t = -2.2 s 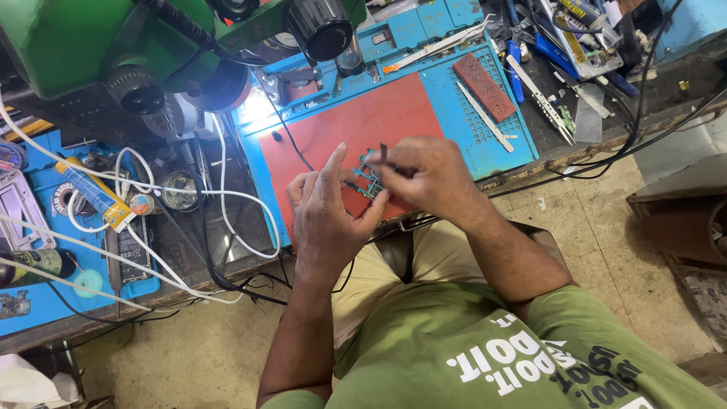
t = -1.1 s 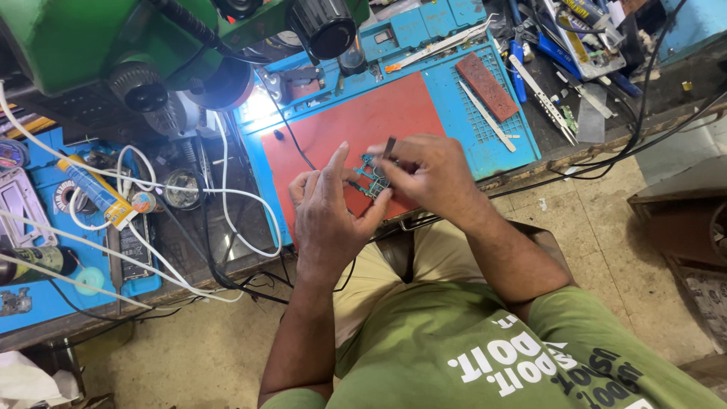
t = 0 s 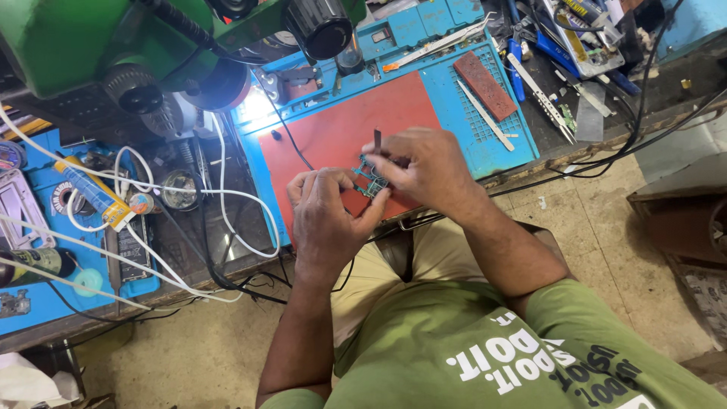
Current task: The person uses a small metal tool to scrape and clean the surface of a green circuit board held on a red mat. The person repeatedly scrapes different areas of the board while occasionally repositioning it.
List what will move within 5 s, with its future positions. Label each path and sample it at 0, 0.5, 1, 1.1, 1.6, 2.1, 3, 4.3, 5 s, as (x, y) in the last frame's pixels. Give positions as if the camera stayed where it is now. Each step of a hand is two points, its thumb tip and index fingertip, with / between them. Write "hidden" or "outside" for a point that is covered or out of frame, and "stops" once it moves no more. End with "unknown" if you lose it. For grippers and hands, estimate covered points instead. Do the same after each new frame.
small flat metal scraping tool: (377, 142) (379, 139) (385, 139) (382, 146) stops
left hand: (385, 195)/(350, 185) (379, 190)/(342, 172) (380, 189)/(345, 173) stops

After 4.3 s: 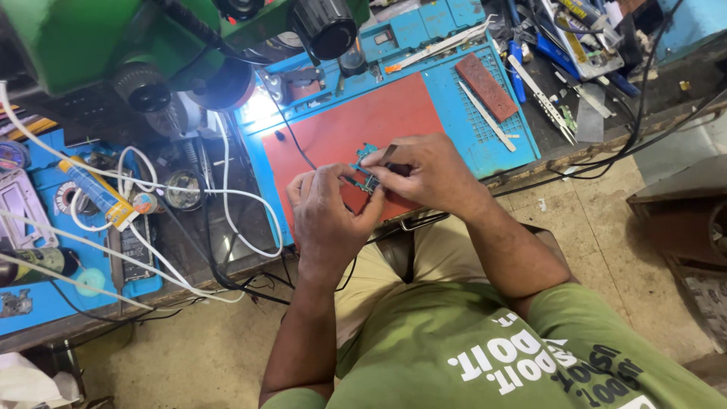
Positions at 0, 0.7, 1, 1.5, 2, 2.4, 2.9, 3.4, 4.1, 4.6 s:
small flat metal scraping tool: (386, 156) (385, 150) (386, 148) (391, 147) (386, 144) (403, 136) (402, 138) (391, 133) (385, 140) (387, 139)
right hand: (373, 173)/(368, 162) (375, 169)/(369, 155) (375, 165)/(372, 151) (376, 157)/(372, 145) (376, 153)/(372, 141) (379, 149)/(377, 138) (377, 150)/(375, 138) (375, 153)/(370, 133) (376, 156)/(373, 141) (374, 155)/(370, 141)

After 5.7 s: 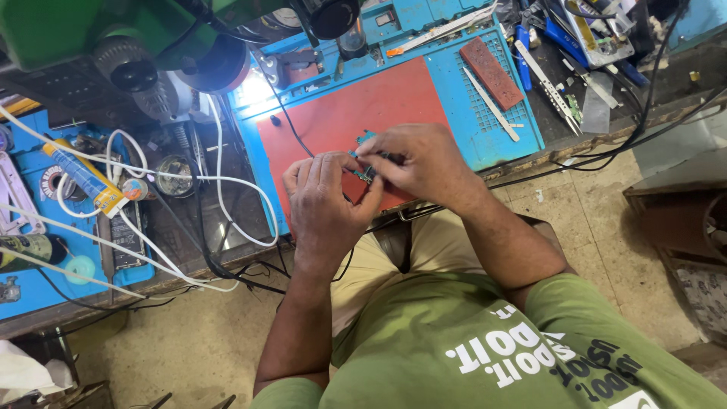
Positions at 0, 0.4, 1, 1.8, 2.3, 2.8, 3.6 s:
small flat metal scraping tool: (374, 149) (389, 119) (381, 140) (372, 141) (376, 147) (378, 148) (376, 153)

